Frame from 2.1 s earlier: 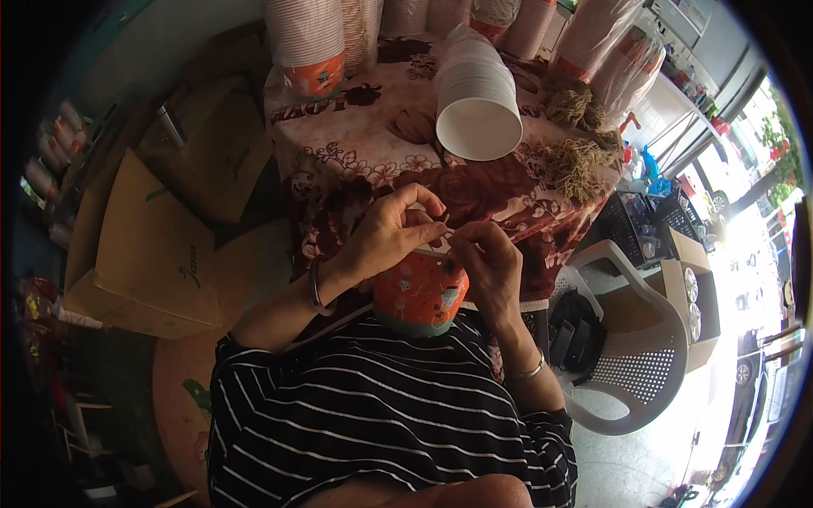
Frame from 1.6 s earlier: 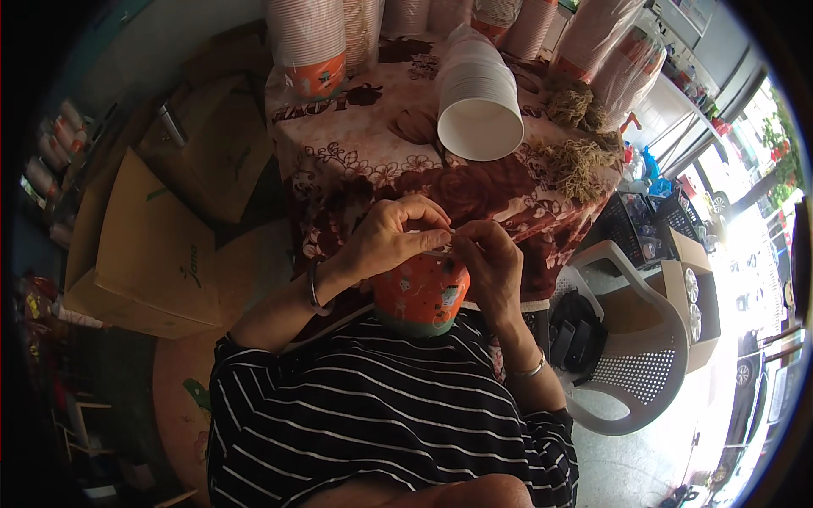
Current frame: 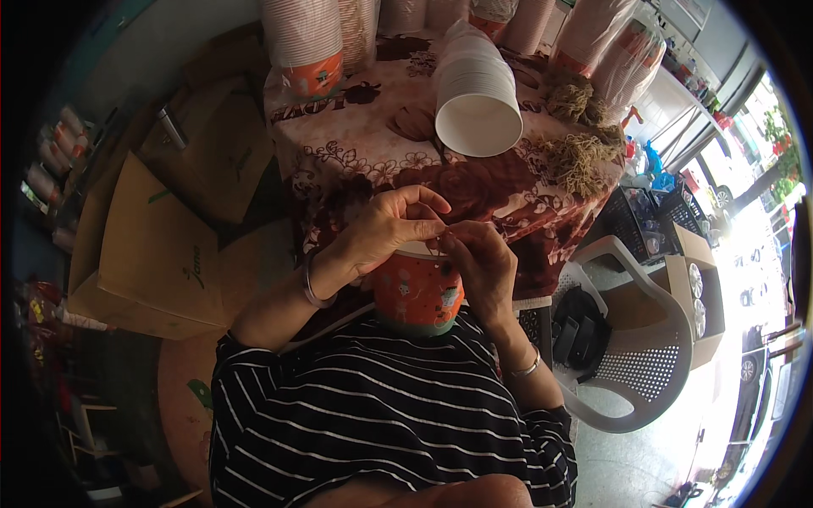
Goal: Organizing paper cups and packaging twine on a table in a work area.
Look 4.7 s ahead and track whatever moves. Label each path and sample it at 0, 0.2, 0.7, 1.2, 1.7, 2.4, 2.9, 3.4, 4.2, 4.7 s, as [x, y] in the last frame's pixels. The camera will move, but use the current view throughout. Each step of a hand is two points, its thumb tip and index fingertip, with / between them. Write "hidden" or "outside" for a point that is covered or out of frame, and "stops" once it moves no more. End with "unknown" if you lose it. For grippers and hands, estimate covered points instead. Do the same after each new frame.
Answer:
orange Halloween paper bucket: [418, 287] [419, 287] [424, 283] [426, 282] stops
piece of twine: [441, 241] [441, 241] [446, 237] [450, 242] [461, 255] [466, 255] [459, 254] [458, 252] stops
left hand: [444, 224]/[449, 210] [444, 228]/[452, 213] [443, 232]/[449, 220] [439, 234]/[451, 226] [460, 268]/[461, 248] [458, 260]/[456, 256] [457, 253]/[458, 253] [454, 250]/[454, 254] [451, 250]/[452, 252] [446, 239]/[448, 242]
right hand: [449, 239]/[450, 230] [452, 236]/[452, 229] [458, 237]/[452, 235] [468, 251]/[468, 249] [478, 253]/[477, 250] [479, 257]/[478, 254] [480, 252]/[479, 250] stops

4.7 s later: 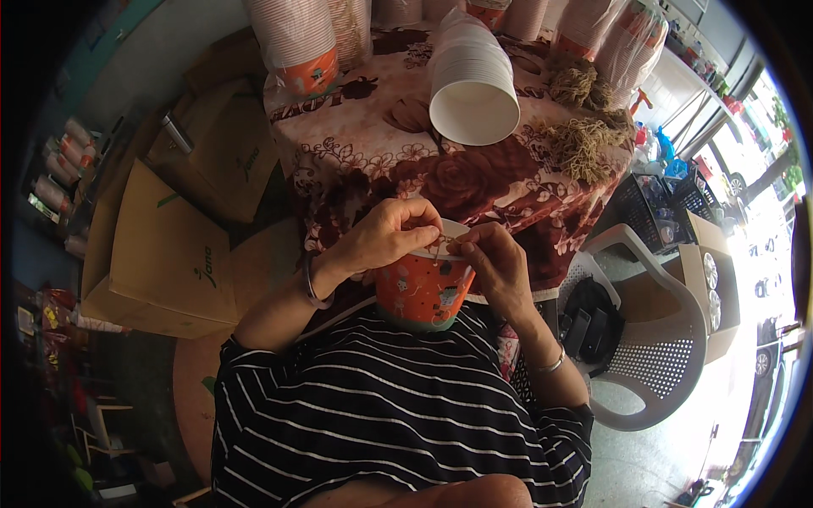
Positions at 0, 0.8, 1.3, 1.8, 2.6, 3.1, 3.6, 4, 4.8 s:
piece of twine: [446, 241] [444, 241] [444, 241] [443, 241] [443, 239] [446, 244] [461, 243] [463, 243] [461, 235]
left hand: [436, 231]/[439, 234] [435, 226]/[438, 227] [435, 228]/[439, 230] [433, 227]/[437, 230] [433, 221]/[434, 224] [436, 229]/[440, 229] [452, 244]/[451, 239] [453, 244]/[450, 245] [457, 239]/[459, 231]
right hand: [467, 245]/[465, 240] [461, 248]/[462, 243] [475, 237]/[463, 237] [460, 257]/[459, 240] [463, 253]/[458, 249] [476, 243]/[467, 243] [483, 236]/[477, 235] [487, 231]/[483, 232] [463, 249]/[461, 231]

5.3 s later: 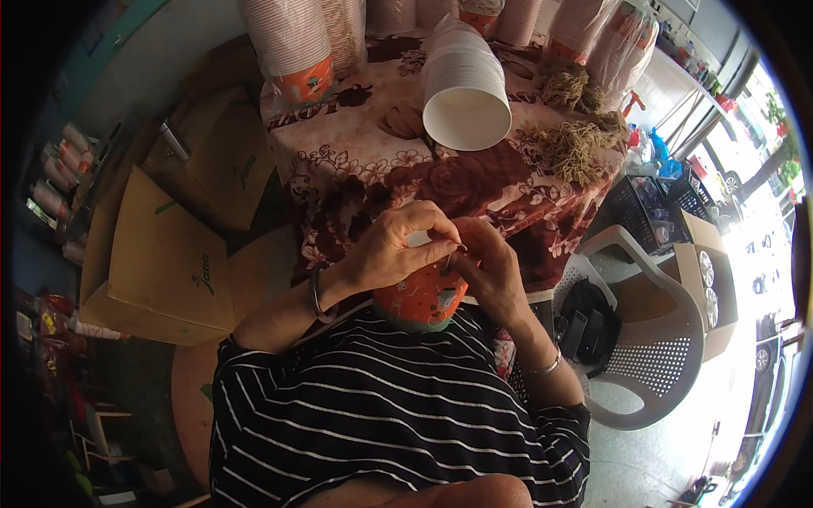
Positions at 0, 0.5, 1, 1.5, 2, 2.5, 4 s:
orange Halloween paper bucket: [420, 282] [418, 282] [420, 280] [422, 278] [425, 276] [437, 274] [423, 281]
left hand: [455, 246]/[456, 239] [453, 248]/[448, 243] [447, 254]/[439, 250] [437, 245]/[438, 242] [443, 258]/[446, 250] [448, 261]/[456, 249] [440, 258]/[437, 251]
right hand: [450, 252]/[452, 229] [460, 243]/[462, 242] [477, 235]/[476, 237] [456, 265]/[456, 248] [458, 262]/[458, 252] [463, 254]/[465, 248] [468, 243]/[468, 240]

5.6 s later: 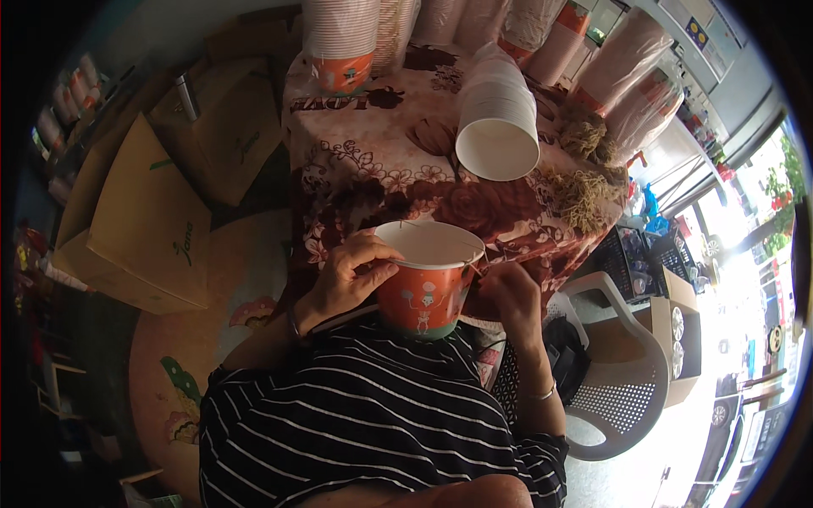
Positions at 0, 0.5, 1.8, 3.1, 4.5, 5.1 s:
orange Halloween paper bucket: [426, 279] [417, 274] [418, 273] [447, 280] [439, 291] [436, 303]
piece of twine: [473, 267] [430, 234] [426, 233] [433, 227] [416, 240] [471, 260]
left hand: [399, 270]/[401, 260] [403, 283]/[406, 277] unknown
right hand: [493, 279]/[489, 277] [457, 298]/[458, 291] [459, 298]/[459, 287] [534, 236]/[500, 232] [516, 238]/[482, 241] [538, 234]/[485, 235]

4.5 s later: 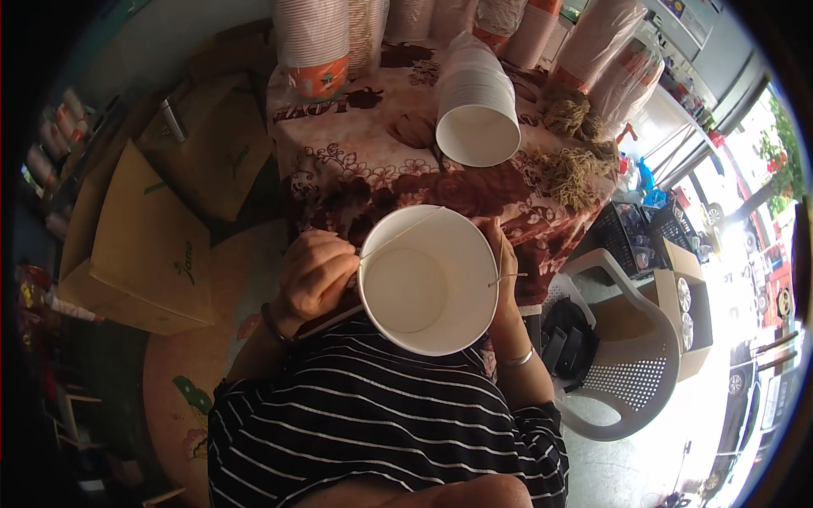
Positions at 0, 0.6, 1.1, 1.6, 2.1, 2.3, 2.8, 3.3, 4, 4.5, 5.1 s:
orange Halloween paper bucket: [428, 281] [427, 293] [427, 296] [388, 264] [378, 235] [363, 169] [383, 180] [398, 156] [342, 107] [349, 105] [342, 102]
piece of twine: [400, 232] [457, 247] [395, 229] [454, 261] [381, 197] [350, 170] [368, 154] [383, 114] hidden hidden hidden
left hand: [357, 261]/[358, 256] [395, 280]/[392, 247] [384, 234]/[385, 230] [435, 337]/[414, 307] [357, 232]/[353, 228] [308, 186]/[316, 177] [315, 195]/[313, 164] [376, 197]/[356, 151] [294, 111]/[296, 105] [329, 85]/[321, 84] [350, 141]/[310, 104]
right hand: [503, 221]/[468, 228] [522, 214]/[470, 221] [478, 228]/[468, 231] [458, 232]/[452, 227] [415, 276]/[412, 256] [441, 247]/[449, 219] [437, 230]/[428, 207] [432, 210]/[436, 194] [358, 162]/[373, 121] [411, 245]/[414, 207] [450, 291]/[444, 279]

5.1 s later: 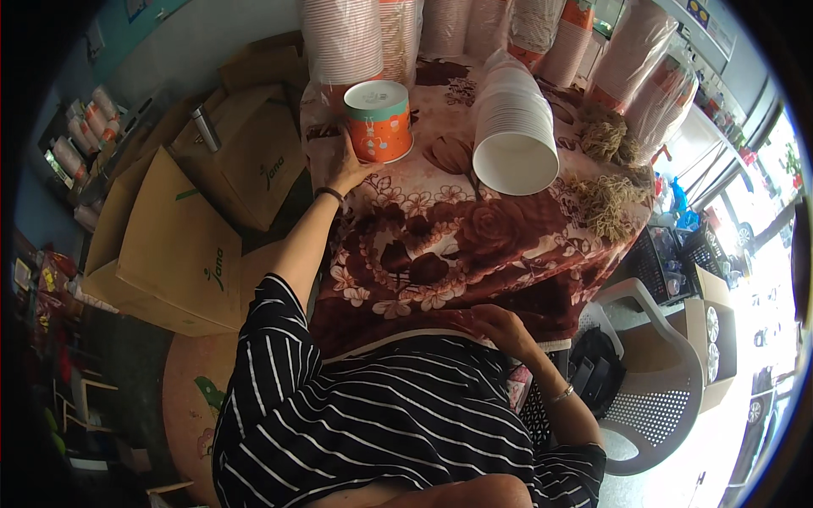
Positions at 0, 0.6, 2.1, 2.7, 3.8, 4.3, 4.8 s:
left hand: [386, 162]/[344, 122] [386, 158]/[348, 122] [467, 176]/[460, 162] [478, 169]/[467, 174] [466, 167]/[456, 175] [461, 164]/[449, 171] [466, 168]/[453, 177]

